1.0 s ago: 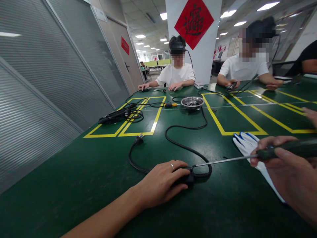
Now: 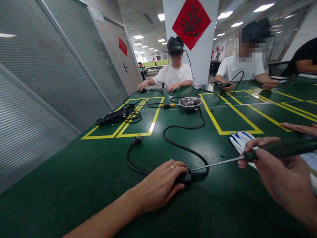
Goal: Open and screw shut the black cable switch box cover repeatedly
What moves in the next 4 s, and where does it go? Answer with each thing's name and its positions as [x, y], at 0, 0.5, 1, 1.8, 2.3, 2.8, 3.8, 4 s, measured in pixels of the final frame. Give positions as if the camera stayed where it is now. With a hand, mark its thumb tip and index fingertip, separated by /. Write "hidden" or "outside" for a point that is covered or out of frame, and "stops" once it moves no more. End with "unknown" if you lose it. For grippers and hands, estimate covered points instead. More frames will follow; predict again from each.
long screwdriver with dark green handle: [258, 154] [257, 153] [255, 150] [256, 153] hidden hidden [240, 161] [240, 161]
left hand: [183, 187]/[189, 174] [183, 187]/[189, 176] [183, 187]/[190, 176] [183, 186]/[191, 174] [178, 188]/[184, 167] [177, 185]/[180, 165] [176, 187]/[181, 162] [176, 177]/[180, 171]
right hand: [257, 153]/[258, 145] [261, 150]/[260, 144] [250, 156]/[316, 118] [270, 146]/[265, 142] unknown

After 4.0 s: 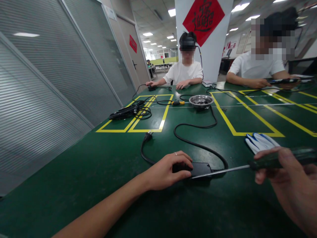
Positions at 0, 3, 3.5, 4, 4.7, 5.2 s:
long screwdriver with dark green handle: [263, 164] hidden [270, 169] [262, 168] [246, 158] [263, 166]
black switch box cover: [195, 169] [196, 167] [197, 168] [170, 141] [165, 137] [181, 158]
black switch box base shell: [195, 179] [199, 177] [199, 178] [172, 147] [166, 143] [165, 146]
black power cable with switch circuit board: [211, 172] [212, 171] [213, 171] [180, 141] [173, 140] [164, 142]
left hand: [191, 174]/[194, 169] [191, 182]/[191, 171] [200, 188]/[199, 160] [173, 150]/[174, 136] [168, 142]/[165, 137] [187, 168]/[184, 154]

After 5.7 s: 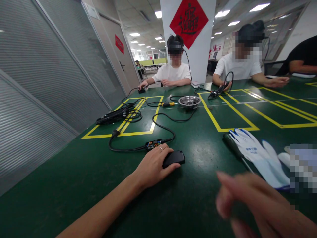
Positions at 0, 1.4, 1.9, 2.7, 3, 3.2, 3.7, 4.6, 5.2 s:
black switch box cover: [173, 157] [202, 134] [206, 137] [206, 137] [206, 137] [206, 137] [206, 137] [209, 133] [185, 159]
black switch box base shell: [153, 148] [153, 148] [153, 148] [188, 171] [190, 172] [189, 171] [189, 176] [184, 174] [186, 172]
black power cable with switch circuit board: [154, 144] [150, 139] [145, 135] [165, 150] [188, 168] [189, 167] [189, 171] [186, 170] [179, 165]
left hand: [179, 166]/[175, 154] [157, 141]/[153, 135] [152, 135]/[146, 132] [170, 154]/[166, 146] [194, 179]/[189, 163] [188, 182]/[189, 157] [186, 180]/[194, 165] [183, 175]/[190, 160] [185, 167]/[188, 152]
right hand: [213, 207]/[200, 176] [199, 134]/[199, 128] [182, 152]/[176, 145] [196, 179]/[191, 168] [205, 171]/[194, 164] [205, 169]/[196, 163] [208, 168]/[198, 163] [213, 140]/[213, 130] [195, 179]/[191, 162]

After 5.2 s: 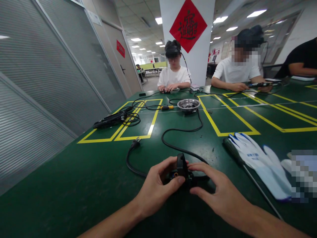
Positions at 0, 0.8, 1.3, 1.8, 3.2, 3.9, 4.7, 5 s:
long screwdriver with dark green handle: [243, 165] [242, 165] [245, 158] [247, 149] [256, 159] [253, 161] [269, 153] [263, 149]
black switch box cover: [182, 168] [186, 177] [181, 173] [182, 173] [182, 174] [182, 173] [180, 173] [179, 173]
black power cable with switch circuit board: [176, 175] [194, 179] [191, 175] stops
small black screw: hidden [202, 139] [201, 139] [200, 138] [187, 165] [189, 169] hidden hidden
left hand: [183, 176]/[186, 159] [189, 195]/[191, 162] [182, 189]/[188, 168] [180, 187]/[188, 173] [181, 187]/[188, 173] [180, 186]/[190, 171] [176, 181]/[181, 177] [169, 173]/[179, 176]
right hand: [194, 190]/[189, 171] [227, 151]/[230, 145] unknown

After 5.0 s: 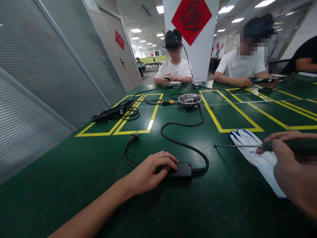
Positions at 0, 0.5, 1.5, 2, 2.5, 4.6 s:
long screwdriver with dark green handle: [272, 146] [265, 154] [233, 162] hidden hidden [263, 154]
small black screw: [215, 146] [195, 158] [169, 176] hidden hidden hidden
left hand: [168, 168]/[179, 172] [170, 165]/[178, 169] [169, 165]/[177, 169] [169, 165]/[176, 171] [169, 172]/[171, 175] [179, 183]/[189, 171]
right hand: [274, 139]/[276, 141] [277, 144]/[286, 144] [236, 158]/[232, 155] unknown

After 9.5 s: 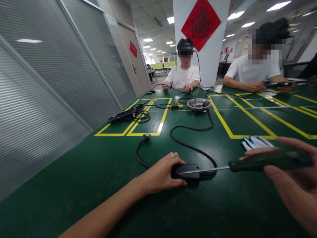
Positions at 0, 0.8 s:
long screwdriver with dark green handle: [243, 165] [252, 160]
black switch box cover: [186, 171] [163, 149]
black switch box base shell: [187, 179] [166, 155]
black power cable with switch circuit board: [200, 173] [172, 150]
left hand: [186, 185]/[187, 167] [167, 155]/[166, 147]
right hand: [268, 157]/[280, 135] [242, 151]/[240, 140]

